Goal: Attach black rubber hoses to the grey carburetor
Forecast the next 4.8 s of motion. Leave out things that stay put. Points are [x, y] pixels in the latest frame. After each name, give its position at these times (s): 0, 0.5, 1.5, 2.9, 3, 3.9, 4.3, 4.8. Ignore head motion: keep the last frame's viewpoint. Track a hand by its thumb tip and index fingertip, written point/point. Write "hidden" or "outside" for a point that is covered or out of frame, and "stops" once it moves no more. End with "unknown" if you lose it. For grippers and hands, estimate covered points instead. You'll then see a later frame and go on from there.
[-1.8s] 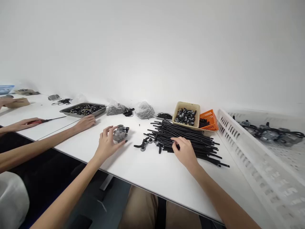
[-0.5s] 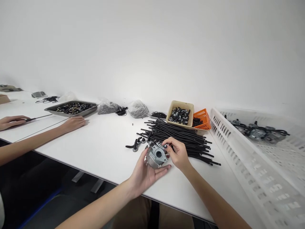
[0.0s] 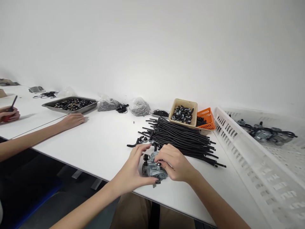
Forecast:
grey metal carburetor: [153, 168] [164, 173] [165, 158] stops
left hand: [156, 177]/[151, 146] [165, 185]/[174, 166] [165, 163]/[172, 151] [167, 157]/[169, 145] [166, 157]/[168, 145] [168, 157]/[169, 143] stops
right hand: [161, 160]/[157, 165] [165, 140]/[163, 141] [176, 138]/[171, 137] [175, 146]/[168, 145] [176, 146]/[168, 145] [174, 147]/[169, 146] [169, 143]/[173, 142] [181, 140]/[185, 146]

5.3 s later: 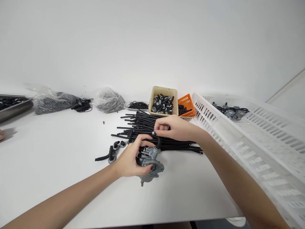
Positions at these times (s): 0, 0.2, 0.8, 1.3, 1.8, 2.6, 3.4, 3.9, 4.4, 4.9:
grey metal carburetor: [150, 164] [150, 164] [150, 164] [150, 165] [149, 164] [149, 163] [149, 162] [149, 161] [152, 161] [152, 157]
black rubber elbow with grey cap: [158, 141] [160, 144] [159, 146] [160, 148] [159, 146] [157, 145] [159, 142] [156, 143] [153, 136] [153, 135]
left hand: [152, 166]/[151, 140] [151, 166]/[150, 140] [151, 166]/[149, 136] [151, 171]/[150, 138] [151, 165]/[150, 136] [151, 164]/[149, 135] [151, 164]/[149, 135] [153, 169]/[150, 133] [145, 161]/[160, 146] [148, 157]/[159, 142]
right hand: [156, 133]/[160, 136] [165, 140]/[174, 144] [164, 146]/[173, 151] [162, 145]/[169, 151] [158, 152]/[152, 154] [157, 149]/[155, 146] [160, 143]/[155, 148] [156, 154]/[149, 150] [160, 124]/[156, 122] [163, 129]/[161, 127]

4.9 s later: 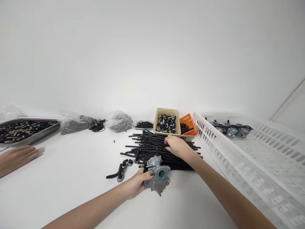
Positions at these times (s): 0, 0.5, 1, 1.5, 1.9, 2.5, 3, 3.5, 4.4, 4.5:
grey metal carburetor: [157, 175] [154, 169] [150, 113] [142, 115] [146, 117] [145, 118] [143, 119] [142, 119] [150, 118] [150, 117]
black rubber elbow with grey cap: [158, 153] [153, 148] [134, 93] [128, 91] [134, 93] [136, 95] [139, 98] [135, 98] [151, 99] [148, 97]
long black rubber hose: hidden [170, 116] [212, 105] [209, 108] [209, 126] [219, 132] [207, 134] [198, 134] [197, 119] [192, 111]
left hand: [153, 174]/[164, 161] [153, 168]/[160, 152] [148, 103]/[151, 104] [142, 105]/[146, 106] [149, 110]/[151, 109] [151, 111]/[153, 113] [153, 116]/[148, 110] [154, 115]/[150, 112] [165, 119]/[155, 108] [164, 119]/[156, 109]
right hand: [168, 148]/[166, 145] [174, 126]/[171, 124] [216, 103]/[216, 96] [221, 103]/[222, 100] [171, 120]/[170, 122] [169, 121]/[172, 128] [168, 125]/[171, 131] [169, 124]/[170, 133] [172, 120]/[173, 124] [172, 119]/[172, 121]

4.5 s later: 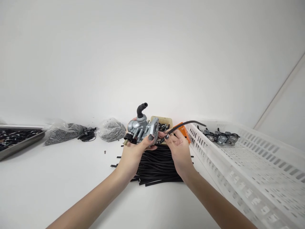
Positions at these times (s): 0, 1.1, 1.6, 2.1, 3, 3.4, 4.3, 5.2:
grey metal carburetor: [142, 130] [152, 143] [153, 148] [141, 132] [151, 138] [150, 140] [142, 133] [140, 134]
black rubber elbow with grey cap: [141, 111] [152, 114] [151, 122] [143, 113] [152, 116] [152, 117] [134, 110] [137, 113]
long black rubber hose: [183, 124] [143, 120] [131, 124] [153, 141] [142, 143] [165, 114] [189, 139] [182, 157]
left hand: [155, 133]/[149, 121] [129, 119]/[160, 135] [143, 125]/[163, 136] [143, 125]/[136, 121] [146, 126]/[151, 131] [133, 124]/[155, 134] [139, 122]/[143, 126] [139, 124]/[140, 128]
right hand: [164, 132]/[165, 133] [163, 150]/[161, 119] [167, 161]/[166, 119] [157, 139]/[156, 140] [162, 138]/[160, 133] [170, 131]/[172, 129] [161, 136]/[162, 141] [156, 144]/[159, 151]

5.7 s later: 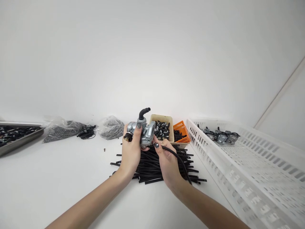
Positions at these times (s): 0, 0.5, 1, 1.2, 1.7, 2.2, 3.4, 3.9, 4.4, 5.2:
grey metal carburetor: [141, 134] [143, 134] [145, 133] [146, 134] [147, 135] [147, 135] [152, 147] [151, 136] [142, 130] [146, 133]
black rubber elbow with grey cap: [143, 114] [146, 115] [141, 110] [141, 110] [144, 111] [144, 110] [153, 119] [150, 110] [144, 109] [148, 111]
long black rubber hose: [178, 156] [177, 154] [180, 145] [181, 129] [184, 129] [167, 119] [143, 126] [136, 132] [145, 134] [150, 131]
left hand: [141, 125]/[139, 129] [143, 125]/[140, 128] [140, 120]/[145, 126] [141, 120]/[151, 128] [144, 122]/[151, 129] [142, 121]/[151, 129] [144, 126]/[158, 134] [144, 124]/[150, 128] [141, 125]/[138, 123] [146, 126]/[143, 128]
right hand: [156, 142]/[158, 149] [156, 141]/[162, 151] [158, 139]/[161, 146] [159, 138]/[164, 134] [161, 138]/[170, 141] [161, 138]/[164, 139] [161, 172]/[162, 119] [164, 141]/[167, 115] [152, 151]/[148, 148] [162, 143]/[160, 142]

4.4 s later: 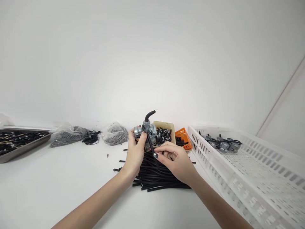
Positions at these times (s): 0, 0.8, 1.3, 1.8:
grey metal carburetor: [146, 135] [150, 138] [151, 139] [153, 140]
black rubber elbow with grey cap: [149, 116] [152, 118] stops
long black rubber hose: [149, 139] [154, 136] [155, 137] [155, 140]
left hand: [145, 131]/[143, 129] [150, 132]/[147, 134] [152, 133]/[149, 135] [151, 133]/[151, 135]
right hand: [155, 156]/[152, 153] [165, 149]/[163, 147] [165, 147]/[165, 147] [162, 145]/[162, 135]

